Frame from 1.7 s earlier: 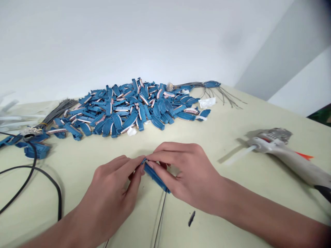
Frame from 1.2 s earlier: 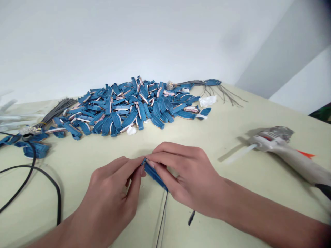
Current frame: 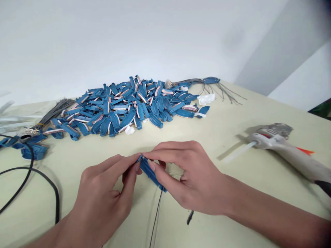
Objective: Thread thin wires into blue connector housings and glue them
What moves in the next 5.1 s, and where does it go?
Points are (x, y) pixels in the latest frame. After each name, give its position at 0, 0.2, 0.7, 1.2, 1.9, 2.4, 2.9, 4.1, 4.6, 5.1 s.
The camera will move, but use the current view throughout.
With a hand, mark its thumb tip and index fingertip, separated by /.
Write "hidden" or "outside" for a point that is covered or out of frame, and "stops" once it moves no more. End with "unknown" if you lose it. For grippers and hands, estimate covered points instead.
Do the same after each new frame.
blue connector housing with thin wires: (152, 174) (152, 173) (153, 176) (152, 178) (154, 181) (154, 183) (154, 167) (154, 172) (151, 171) (149, 175)
left hand: (135, 165)/(146, 162) (135, 165)/(145, 161) (136, 170)/(147, 166) (134, 166)/(146, 164) (134, 169)/(146, 164) (133, 169)/(146, 165) (137, 164)/(146, 161) (127, 169)/(140, 156) (131, 169)/(144, 159) (142, 171)/(147, 171)
right hand: (152, 162)/(150, 176) (150, 162)/(147, 172) (153, 164)/(150, 176) (155, 166)/(152, 180) (151, 168)/(151, 179) (155, 167)/(149, 177) (155, 155)/(147, 159) (156, 161)/(150, 164) (154, 164)/(147, 166) (155, 171)/(151, 177)

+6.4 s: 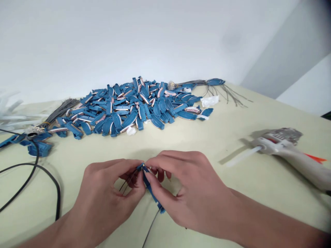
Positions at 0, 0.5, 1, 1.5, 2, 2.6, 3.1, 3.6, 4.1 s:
blue connector housing with thin wires: (151, 188) (150, 187) (156, 158) (156, 155) (153, 155) (152, 156) (155, 157) (157, 156) (153, 141)
left hand: (140, 173)/(146, 177) (139, 173)/(145, 181) (130, 156)/(140, 163) (132, 152)/(139, 151) (139, 156)/(144, 154) (142, 160)/(145, 146) (141, 158)/(148, 153) (142, 154)/(146, 153) (132, 144)/(135, 137)
right hand: (152, 173)/(146, 180) (153, 174)/(142, 178) (153, 150)/(148, 154) (165, 151)/(162, 153) (153, 150)/(146, 151) (153, 150)/(151, 156) (155, 149)/(154, 156) (157, 147)/(155, 146) (156, 138)/(160, 138)

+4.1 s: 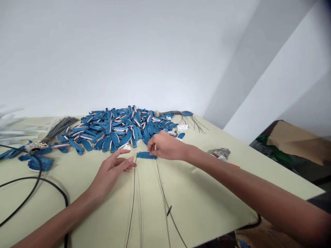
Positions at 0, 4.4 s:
blue connector housing with thin wires: (146, 156) (160, 149)
left hand: (134, 157)/(133, 153) (171, 199)/(157, 202)
right hand: (148, 153)/(151, 154) (238, 178)/(243, 180)

